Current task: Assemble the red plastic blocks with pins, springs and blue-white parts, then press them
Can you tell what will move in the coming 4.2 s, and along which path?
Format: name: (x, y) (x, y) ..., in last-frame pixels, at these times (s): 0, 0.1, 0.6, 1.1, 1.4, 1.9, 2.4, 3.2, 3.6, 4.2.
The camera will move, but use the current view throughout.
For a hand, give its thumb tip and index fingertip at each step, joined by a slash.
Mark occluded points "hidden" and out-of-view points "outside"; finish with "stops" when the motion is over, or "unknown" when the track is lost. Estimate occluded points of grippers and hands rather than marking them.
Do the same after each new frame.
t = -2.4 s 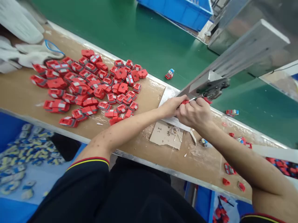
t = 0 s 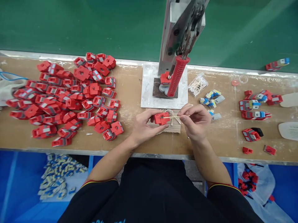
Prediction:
wooden cotton swab: (173, 116) (175, 116) (172, 118) (169, 117) (167, 116) (172, 117) (171, 113) (169, 119) (170, 118) (173, 114)
left hand: (170, 125)/(163, 114) (168, 123)/(161, 113) (158, 110)/(165, 113) (158, 111)/(166, 115) (159, 111)/(166, 115) (159, 111)/(163, 113) (157, 109)/(159, 110) (160, 112)/(163, 113) (159, 112)/(161, 113) (156, 110)/(158, 112)
right hand: (179, 116)/(185, 118) (182, 115)/(187, 117) (178, 117)/(184, 118) (171, 116)/(178, 118) (169, 116)/(176, 119) (172, 115)/(178, 120) (170, 114)/(173, 116) (169, 118)/(175, 121) (172, 116)/(178, 120) (172, 116)/(174, 117)

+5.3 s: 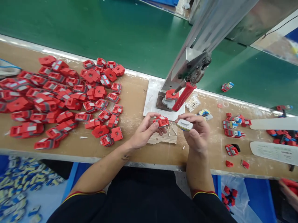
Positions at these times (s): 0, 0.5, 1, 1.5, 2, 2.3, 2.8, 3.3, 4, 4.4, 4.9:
red plastic block with grey stripes: (162, 122) (162, 120) (163, 122) (155, 118) (162, 129) (160, 130) (157, 128) (159, 131) (158, 132) (158, 133) (159, 136)
blue-white plastic part: (185, 125) (176, 124) (181, 126) (189, 131) (196, 135) (200, 137) stops
tape-wrapped craft knife: hidden hidden hidden (190, 127) (187, 122) (204, 121) (175, 130) (169, 133) (168, 133) (168, 134) (167, 137)
left hand: (158, 122)/(160, 117) (162, 125)/(159, 116) (164, 128)/(159, 119) (159, 126)/(155, 109) (167, 138)/(163, 123) (168, 140)/(160, 125) (168, 138)/(160, 122) (164, 137)/(163, 128) (163, 136)/(163, 128) (163, 138)/(163, 130) (165, 141)/(165, 133)
right hand: (189, 129)/(184, 121) (179, 123)/(177, 120) (186, 121)/(183, 122) (194, 134)/(195, 137) (187, 123)/(188, 127) (205, 123)/(200, 126) (177, 131)/(171, 135) (169, 132)/(164, 138) (168, 133)/(162, 136) (167, 133)/(164, 141) (165, 136)/(169, 147)

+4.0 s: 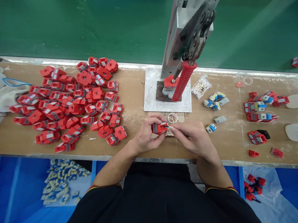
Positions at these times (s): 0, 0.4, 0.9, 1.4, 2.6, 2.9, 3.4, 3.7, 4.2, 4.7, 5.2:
red plastic block with grey stripes: (159, 128) (160, 130) (161, 132) (161, 135) (160, 132) (158, 131) (161, 132) (157, 129) (125, 118) (135, 126) (133, 124)
tape-wrapped craft knife: (171, 128) (171, 129) (171, 132) (170, 135) (172, 134) (174, 132) (171, 133) (176, 131) (193, 126) (206, 124) (202, 133)
left hand: (166, 132)/(163, 125) (167, 134)/(164, 127) (169, 137)/(166, 129) (168, 142)/(165, 135) (168, 138)/(163, 130) (166, 137)/(162, 128) (166, 136)/(166, 129) (162, 133)/(160, 125) (129, 120)/(135, 114) (132, 122)/(142, 118) (143, 137)/(133, 118)
right hand: (170, 128)/(164, 133) (169, 129)/(168, 137) (167, 132)/(174, 143) (167, 137)/(178, 147) (171, 134)/(174, 142) (173, 133)/(175, 142) (170, 133)/(171, 141) (175, 132)/(175, 140) (191, 126)/(188, 134) (208, 127)/(201, 125) (199, 136)/(195, 133)

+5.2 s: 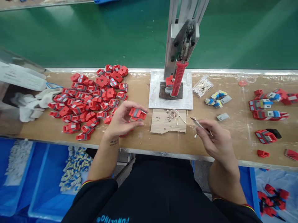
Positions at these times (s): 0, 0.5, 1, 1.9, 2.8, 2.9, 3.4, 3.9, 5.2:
red plastic block with grey stripes: (137, 114) (144, 124) (145, 126) (141, 124) (144, 105) (146, 112) (143, 107) (147, 108) (133, 104)
tape-wrapped craft knife: (200, 125) (161, 127) (161, 127) (157, 126) (164, 128) (166, 128) (165, 126) (154, 119) (183, 121)
left hand: (145, 126)/(137, 109) (152, 138)/(147, 122) (151, 135)/(154, 121) (147, 135)/(148, 120) (148, 114)/(152, 110) (146, 113)/(150, 108) (151, 116)/(147, 104) (158, 111)/(147, 115) (138, 103)/(140, 100)
right hand: (196, 127)/(193, 125) (167, 129)/(160, 131) (167, 127)/(162, 129) (164, 126)/(159, 128) (171, 128)/(165, 130) (172, 129)/(168, 130) (168, 128)/(166, 130) (158, 122)/(153, 120) (184, 125)/(179, 123)

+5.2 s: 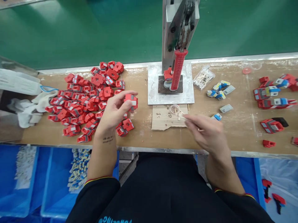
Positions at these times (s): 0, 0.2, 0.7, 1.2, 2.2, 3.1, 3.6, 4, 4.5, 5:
red plastic block with grey stripes: (131, 102) (138, 101) (152, 104) (158, 107) (157, 107) (150, 106) (171, 122) (172, 122) (159, 121) (144, 86)
blue-white plastic part: (217, 117) (217, 117) (217, 117) (220, 116) (164, 109) (156, 115) (174, 131) (175, 132) (150, 126) (144, 94)
tape-wrapped craft knife: (184, 116) (224, 109) (210, 103) stops
left hand: (136, 100)/(138, 97) (135, 101)/(140, 91) (155, 111)/(149, 100) (161, 115)/(156, 101) (160, 114)/(155, 105) (157, 123)/(144, 103) (177, 134)/(173, 119) (174, 140)/(169, 118) (146, 128)/(164, 121) (149, 95)/(143, 84)
right hand: (187, 120)/(180, 118) (231, 114)/(225, 109) (219, 105)/(217, 103) (216, 118)/(219, 114) (158, 115)/(161, 108) (161, 125)/(160, 113) (189, 119)/(167, 124) (204, 116)/(170, 116) (182, 142)/(174, 111) (218, 20)/outside

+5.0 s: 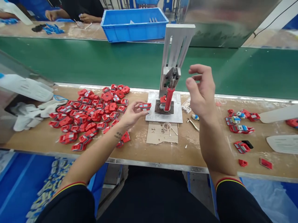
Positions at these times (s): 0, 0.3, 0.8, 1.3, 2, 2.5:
red plastic block with grey stripes: (145, 106) (147, 97) (159, 101) (159, 101) (158, 97) (166, 99)
blue-white plastic part: (144, 112) (143, 101) hidden hidden hidden hidden
press lever with red grip: (169, 99) (169, 99) (177, 101) (189, 23) stops
red block with blue-white part attached: (163, 100) (163, 100) (163, 100) (163, 100) (196, 85) (186, 87)
left hand: (148, 113)/(144, 104) (150, 103)/(149, 93) (159, 107)/(166, 102) (159, 106)/(164, 98) (161, 104)/(158, 94) (167, 105)/(166, 97)
right hand: (187, 81)/(185, 69) (180, 87)/(183, 76) (191, 128)/(186, 121) (203, 74)/(200, 73) (192, 87)/(194, 81) (192, 75)/(193, 68)

